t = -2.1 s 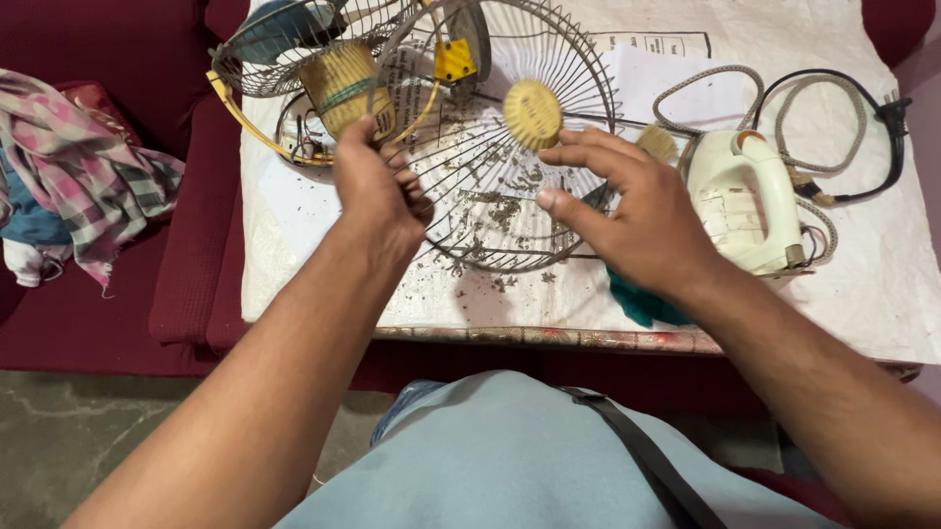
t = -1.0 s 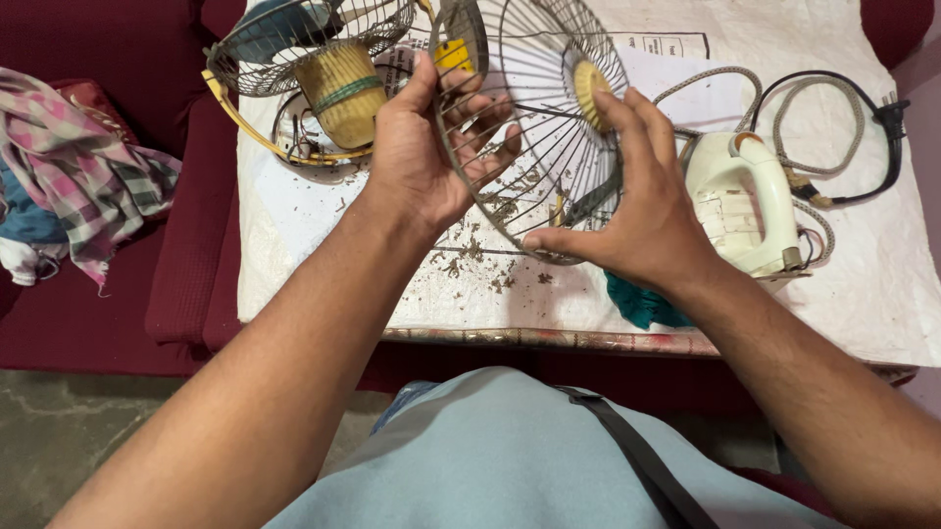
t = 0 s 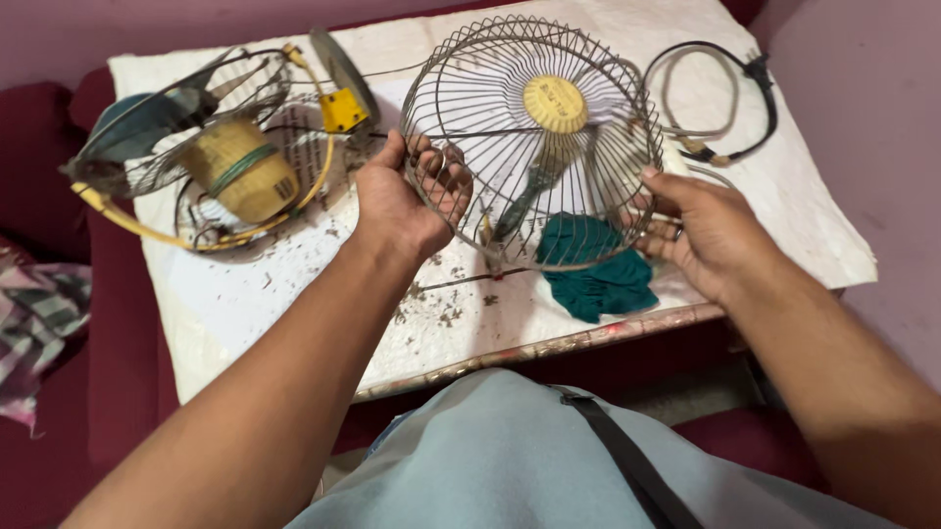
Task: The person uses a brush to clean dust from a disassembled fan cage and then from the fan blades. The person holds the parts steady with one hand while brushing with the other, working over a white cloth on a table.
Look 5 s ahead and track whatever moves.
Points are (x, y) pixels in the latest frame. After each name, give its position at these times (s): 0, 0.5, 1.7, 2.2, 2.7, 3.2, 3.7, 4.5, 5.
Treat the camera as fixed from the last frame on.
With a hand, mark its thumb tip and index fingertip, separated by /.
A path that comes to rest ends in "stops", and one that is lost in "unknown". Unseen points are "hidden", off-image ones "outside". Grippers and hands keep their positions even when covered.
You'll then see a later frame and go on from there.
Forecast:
wire fan front grille with yellow cap: (534, 135) (621, 87) (616, 103) (559, 102) stops
fan body with dusty blades and rear cage: (221, 151) (221, 151) (221, 151) (221, 151) (221, 151) (249, 145) (289, 152) (272, 136) (285, 150)
green-handled paintbrush: (538, 179) (538, 179) (538, 179) (538, 179) (538, 179) (538, 179) (553, 162) (521, 176) (528, 152)
left hand: (392, 134)/(412, 151) (484, 108)/(525, 117) (483, 128)/(491, 158) (354, 191)/(379, 204) (208, 214)/(225, 222) (128, 165)/(182, 201) (140, 154)/(188, 177) (118, 150)/(133, 157) (115, 158)/(128, 162)
right hand: (649, 172)/(635, 182) (719, 98)/(716, 116) (699, 93)/(710, 115) (537, 126)/(576, 88) (408, 177)/(432, 138) (365, 110)/(381, 131) (531, 187)/(568, 181) (533, 188)/(540, 203) (564, 184)/(570, 172)

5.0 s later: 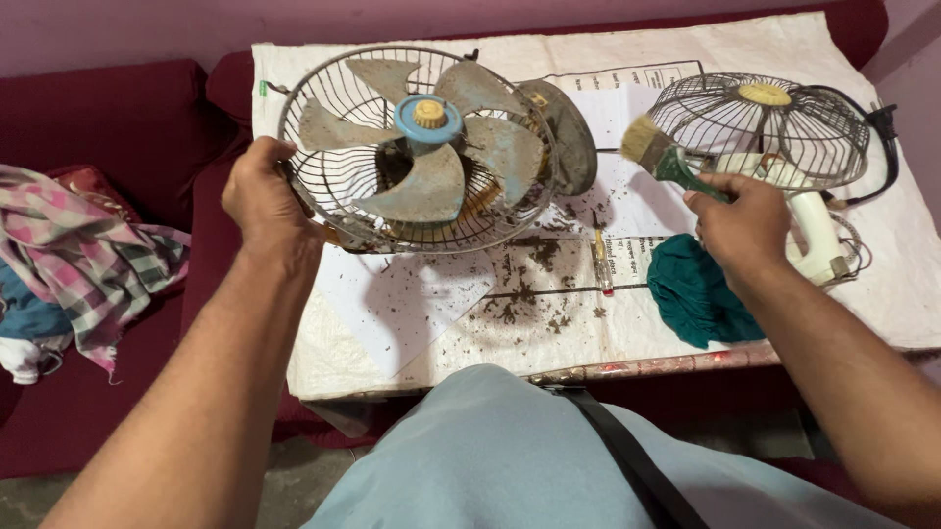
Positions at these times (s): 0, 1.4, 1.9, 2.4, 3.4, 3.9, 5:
fan body with dusty blades and rear cage: (422, 147) (452, 191) (444, 195) (440, 196) (436, 199) stops
green-handled paintbrush: (681, 169) (599, 142) (642, 119) (614, 130) (587, 134) stops
left hand: (280, 143)/(288, 148) (355, 194)/(345, 218) (329, 200)/(329, 229) (353, 209)/(319, 235) (352, 214)/(315, 233) (352, 215)/(314, 232) (351, 215)/(290, 218)
right hand: (692, 203)/(698, 191) (596, 118)/(625, 86) (631, 111)/(655, 84) (599, 121)/(616, 101) (571, 131)/(585, 113) (549, 132)/(566, 117) (556, 144)/(546, 139)

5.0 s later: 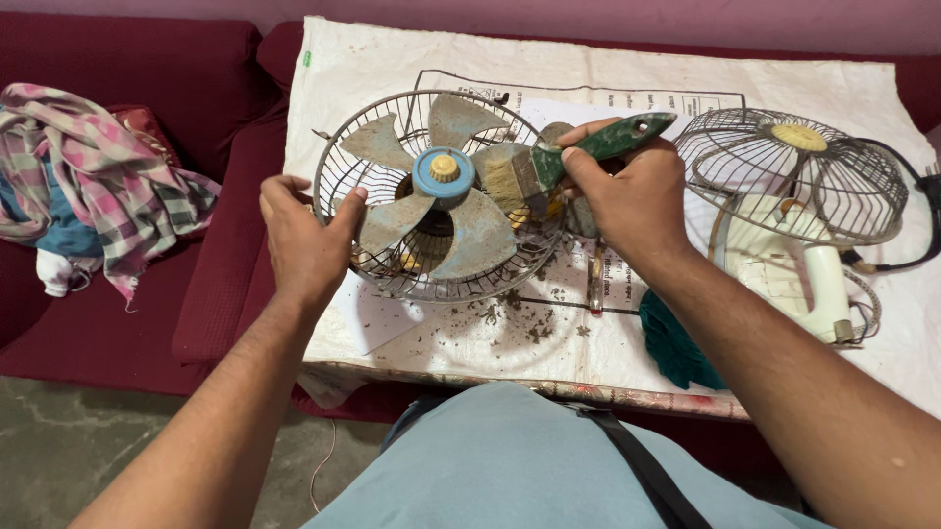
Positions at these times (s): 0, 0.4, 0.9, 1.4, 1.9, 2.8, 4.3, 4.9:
green-handled paintbrush: (573, 156) (571, 156) (571, 177) (575, 191) (584, 185) (629, 129) (607, 130) (611, 143)
left hand: (360, 193)/(302, 186) (394, 200)/(343, 160) (427, 199)/(365, 142) (436, 211)/(414, 155) (467, 206)/(432, 158) (461, 210)/(430, 159) (462, 224)/(438, 164) (463, 220)/(441, 160)
right hand: (573, 156)/(565, 150) (570, 156)/(562, 150) (573, 178)/(563, 180) (570, 194)/(563, 194) (574, 197)/(571, 192) (620, 125)/(620, 131) (597, 122)/(598, 120) (602, 134)/(602, 127)

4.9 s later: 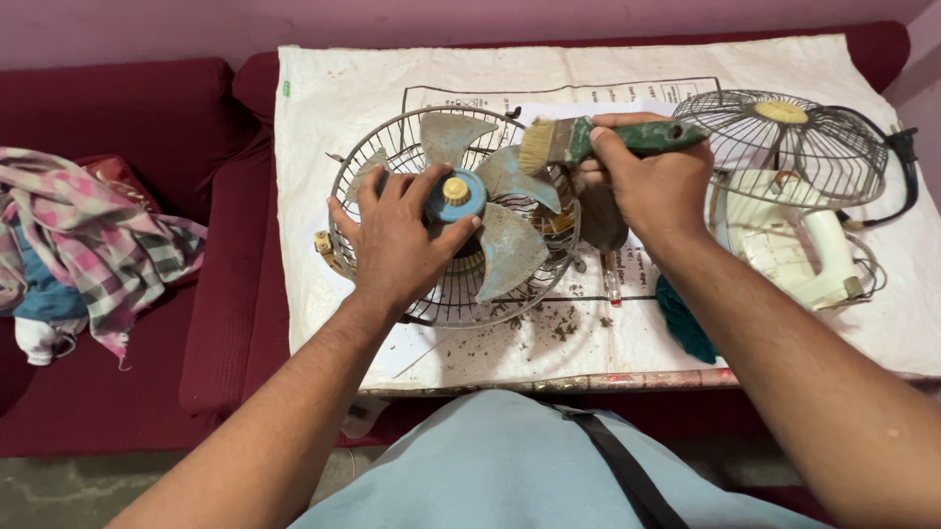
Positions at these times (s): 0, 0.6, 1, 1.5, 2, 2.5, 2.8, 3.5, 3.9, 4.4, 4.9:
green-handled paintbrush: (610, 141) (597, 149) (607, 137) (605, 140) (598, 145) (604, 146) (603, 153) (611, 159) (626, 152) (647, 148) (639, 139)
right hand: (601, 133)/(599, 127) (600, 141)/(592, 139) (604, 129)/(596, 127) (600, 133)/(594, 132) (593, 139)/(588, 137) (600, 140)/(595, 139) (574, 156)/(583, 142) (576, 165)/(581, 154) (594, 152)/(598, 140) (621, 160)/(620, 161) (612, 140)/(622, 127)

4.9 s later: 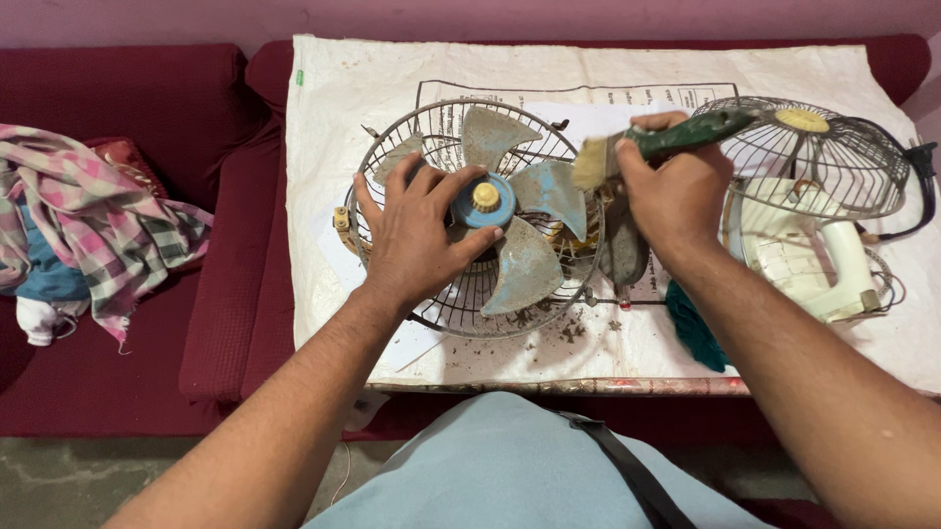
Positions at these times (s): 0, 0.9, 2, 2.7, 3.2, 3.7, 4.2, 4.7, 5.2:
fan body with dusty blades and rear cage: (481, 215) (469, 196) stops
green-handled paintbrush: (659, 143) (615, 187) (592, 154) (612, 152) (603, 165) (589, 183) (586, 168) (595, 165) (636, 174)
left hand: (500, 242)/(481, 175) (468, 213)/(452, 160) (517, 311)/(454, 169) (521, 310)/(455, 169) (522, 311)/(458, 166) (524, 308)/(457, 165) (522, 311)/(458, 169) (523, 314)/(456, 168) (522, 306)/(456, 166)
right hand: (631, 143)/(641, 130) (573, 189)/(579, 161) (555, 165)/(558, 144) (581, 150)/(586, 129) (574, 171)/(578, 155) (561, 197)/(561, 183) (549, 185)/(550, 169) (555, 187)/(555, 169) (610, 194)/(605, 191)

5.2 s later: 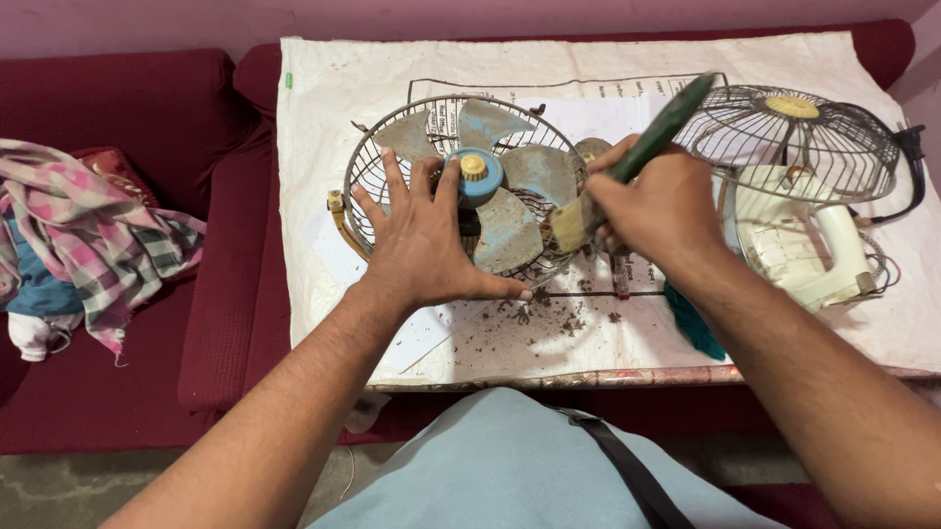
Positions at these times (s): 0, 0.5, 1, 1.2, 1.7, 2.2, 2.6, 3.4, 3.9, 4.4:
green-handled paintbrush: (629, 165) (639, 173) (646, 132) (635, 160) (641, 133) (633, 129) (645, 142) (593, 154) (619, 119) (619, 136)
left hand: (520, 301)/(450, 162) (519, 300)/(451, 161) (519, 310)/(453, 164) (516, 305)/(450, 165) (516, 306)/(450, 165) (515, 306)/(451, 166) (516, 308)/(450, 167) (514, 312)/(450, 166) (516, 316)/(453, 169) (477, 217)/(438, 161)
right hand: (604, 186)/(599, 182) (607, 187)/(604, 164) (612, 144)/(610, 118) (612, 177)/(601, 169) (613, 147)/(603, 131) (604, 141)/(602, 112) (617, 151)/(608, 133) (565, 166)/(550, 162) (586, 115)/(585, 86) (583, 140)/(577, 116)

